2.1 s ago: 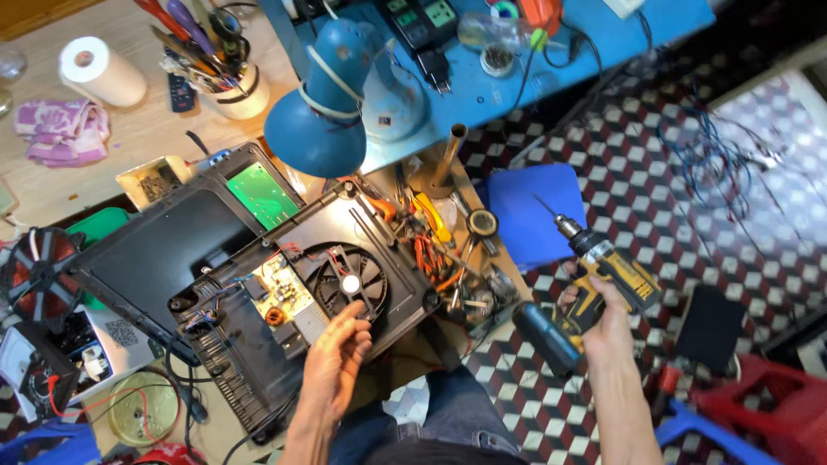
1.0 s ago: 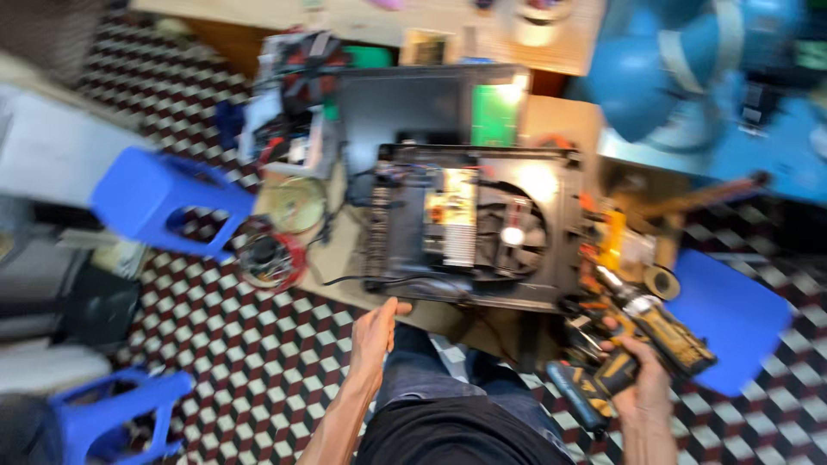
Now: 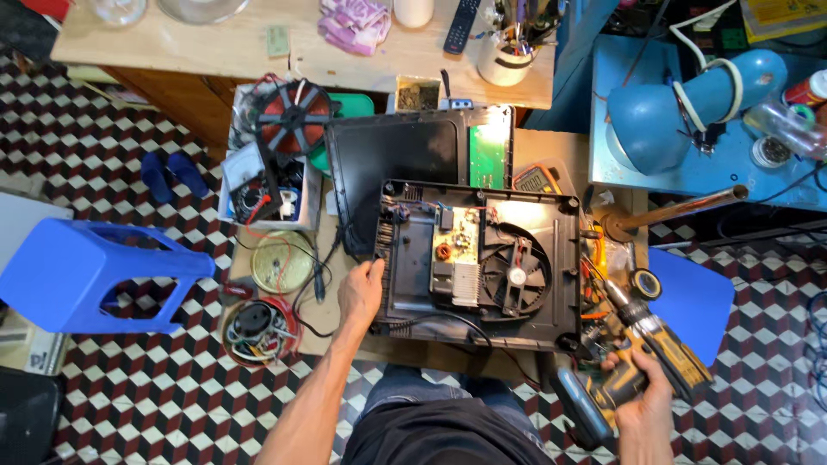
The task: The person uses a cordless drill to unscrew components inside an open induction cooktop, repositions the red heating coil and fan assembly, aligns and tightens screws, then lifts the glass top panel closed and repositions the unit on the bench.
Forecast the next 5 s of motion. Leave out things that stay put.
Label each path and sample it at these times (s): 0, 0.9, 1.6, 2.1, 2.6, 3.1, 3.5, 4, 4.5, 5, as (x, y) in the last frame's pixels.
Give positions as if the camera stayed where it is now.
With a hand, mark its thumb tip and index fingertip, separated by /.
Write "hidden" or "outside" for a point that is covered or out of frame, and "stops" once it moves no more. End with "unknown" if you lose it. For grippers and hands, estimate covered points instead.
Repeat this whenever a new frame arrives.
yellow and black cordless drill: (649, 351) (636, 389) (660, 312) (612, 275) stops
round red copper heating coil: (296, 116) (296, 116) (296, 116) (296, 116) (296, 116) (296, 116) (296, 116) (287, 107) (247, 35) (284, 95)
left hand: (381, 261)/(375, 274) (373, 274)/(370, 280) (366, 275)/(358, 292) (374, 269)/(375, 269) (376, 233)/(386, 225) (348, 236)/(349, 205) (305, 152)/(280, 102) (300, 148)/(298, 114) (233, 56)/(224, 31) (211, 113)/(225, 88)
right hand: (636, 352)/(637, 343) (630, 386)/(629, 375) (658, 303)/(657, 297) (593, 282)/(589, 278) (574, 226)/(565, 227) (378, 234)/(357, 233) (394, 246)/(385, 261) (430, 280)/(418, 292) (435, 292)/(423, 300) (433, 260)/(421, 255)

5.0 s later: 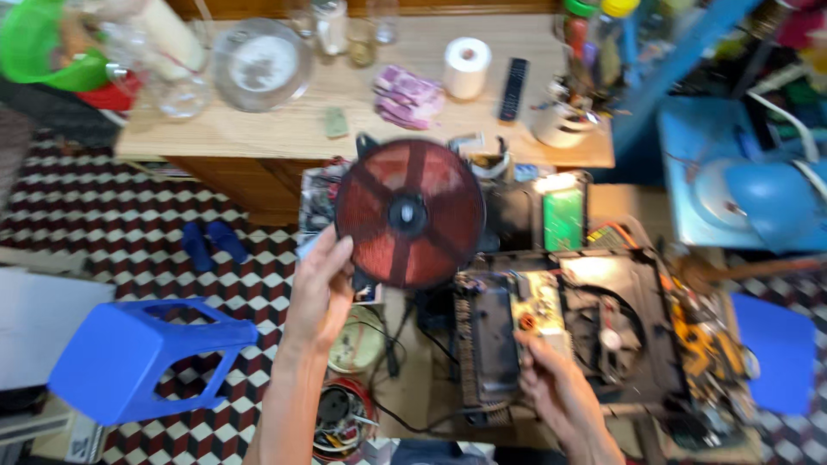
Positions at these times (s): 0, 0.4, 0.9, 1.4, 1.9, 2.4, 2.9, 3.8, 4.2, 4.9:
round red copper heating coil: (408, 213) (505, 351) (520, 389) (505, 408) (470, 447) (440, 407) (448, 389) (459, 354) (514, 332) (534, 332)
left hand: (348, 243)/(355, 214) (451, 371)/(461, 345) (480, 410)/(482, 388) (461, 429)/(464, 405) (418, 453)/(419, 428) (393, 405)/(400, 384) (405, 377)/(412, 359) (441, 308)/(450, 303) (545, 281)/(538, 284) (576, 263)/(560, 274)
right hand: (539, 350)/(520, 342) (623, 323)/(584, 326) (593, 358)/(578, 354) (581, 372)/(568, 370) (553, 426)/(539, 425) (521, 407)/(509, 403) (522, 405)/(512, 407) (502, 427)/(497, 448) (593, 399)/(570, 396) (590, 377)/(572, 370)

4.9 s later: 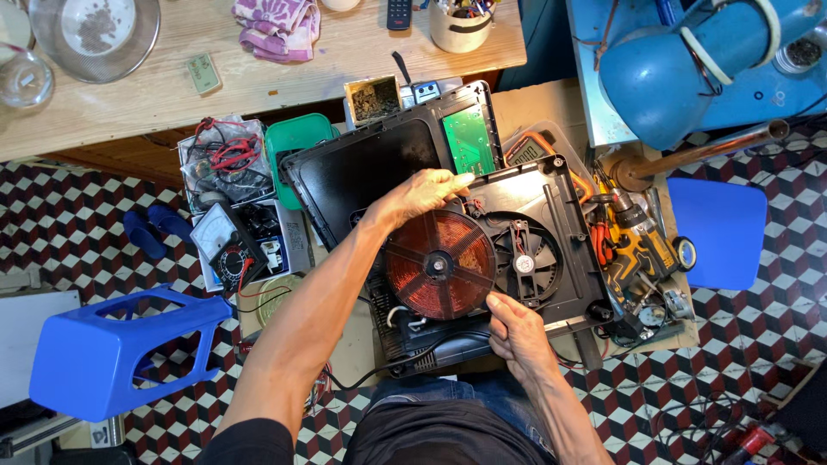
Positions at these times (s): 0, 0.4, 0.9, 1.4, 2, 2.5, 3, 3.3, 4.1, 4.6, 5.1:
round red copper heating coil: (439, 264) (455, 267) (449, 269) (461, 293) stops
left hand: (469, 182)/(462, 196) (465, 218)/(479, 202) (456, 219)/(476, 198) (480, 202)/(475, 201) (479, 209)/(470, 211) (476, 210)/(470, 214) (462, 209)/(460, 213) (481, 209)/(477, 212) (466, 221)/(470, 216) (443, 222)/(453, 209) (434, 222)/(429, 218)
right hand: (493, 299)/(479, 294) (499, 313)/(487, 310) (494, 313)/(481, 312) (508, 340)/(493, 327) (511, 341)/(496, 328) (512, 341)/(497, 330) stops

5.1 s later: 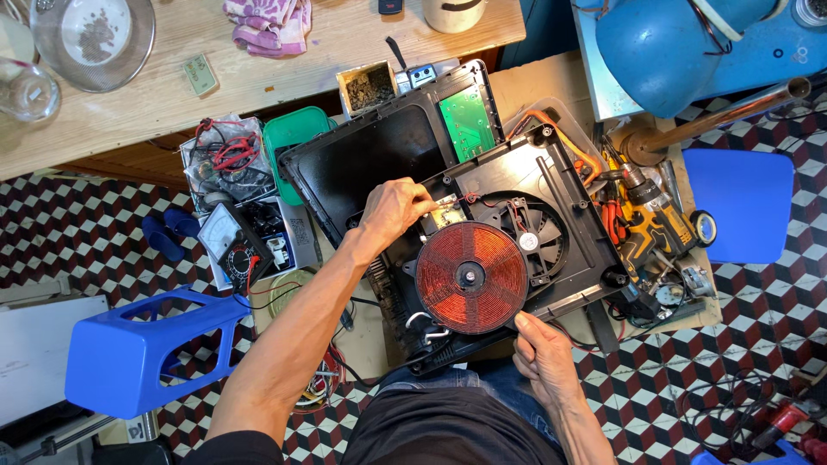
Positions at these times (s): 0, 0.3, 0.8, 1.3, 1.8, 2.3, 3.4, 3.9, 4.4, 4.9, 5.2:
round red copper heating coil: (470, 276) (471, 276) (481, 280) (467, 272) (462, 244) (457, 249) (460, 253) (460, 263) (461, 265) (459, 258) (458, 258)
left hand: (433, 207)/(428, 203) (419, 200)/(422, 194) (352, 230)/(349, 217) (341, 255)/(337, 248) (353, 208)/(345, 198) (392, 241)/(395, 234) (394, 244)/(400, 243) (394, 254)/(398, 253) stops
right hand: (524, 320)/(507, 312) (522, 319)/(507, 310) (534, 324)/(518, 312) (523, 312)/(507, 303) (516, 285)/(502, 278) (508, 288)/(499, 288) (511, 293)/(500, 284) (522, 316)/(513, 310) (515, 315)/(510, 314) (532, 303)/(521, 310) (529, 300)/(519, 306)

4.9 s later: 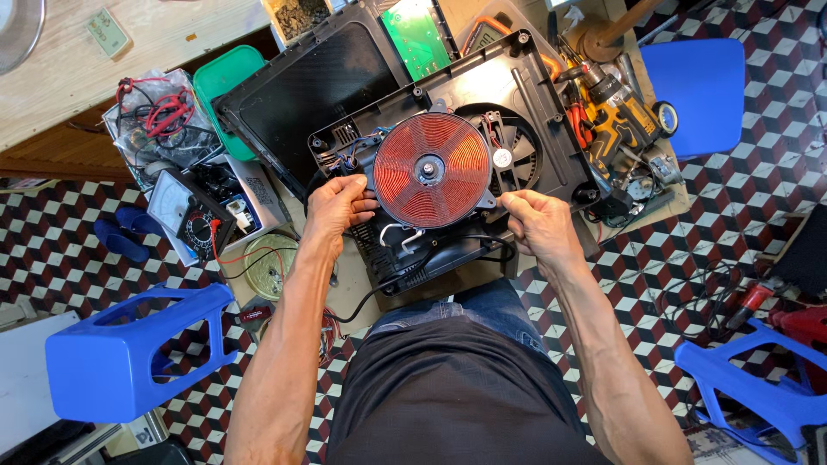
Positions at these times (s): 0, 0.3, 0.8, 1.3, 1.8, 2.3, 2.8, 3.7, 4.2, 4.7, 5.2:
round red copper heating coil: (429, 169) (428, 169) (433, 178) (433, 175) (433, 176) (432, 178) (420, 175) (427, 186) (431, 181) (434, 180) (431, 174)
right hand: (508, 196)/(499, 206) (505, 192)/(496, 203) (494, 217)/(492, 222) (495, 214)/(491, 215) (491, 220)/(490, 213) (492, 214)/(491, 212) (476, 219)/(471, 216) (498, 225)/(499, 220) (482, 230)/(493, 204) (485, 224)/(493, 203) (483, 214)/(488, 194)

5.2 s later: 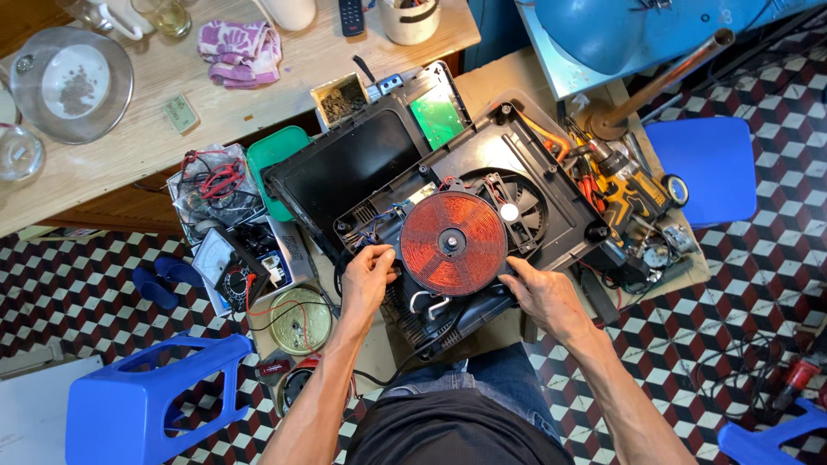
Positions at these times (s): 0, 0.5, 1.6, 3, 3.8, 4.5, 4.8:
round red copper heating coil: (452, 242) (452, 241) (448, 242) (434, 235) (386, 229) (369, 225) (372, 225)
left hand: (389, 252)/(392, 248) (388, 253)/(392, 247) (386, 257)/(388, 251) (384, 245)/(395, 240) (376, 255)/(387, 250) (364, 256)/(371, 260) (369, 255)/(380, 254)
right hand: (502, 282)/(506, 262) (503, 282)/(507, 257) (507, 280)/(511, 257) (493, 256)/(483, 253) (431, 258)/(424, 248) (392, 260)/(387, 241) (400, 251)/(397, 247)

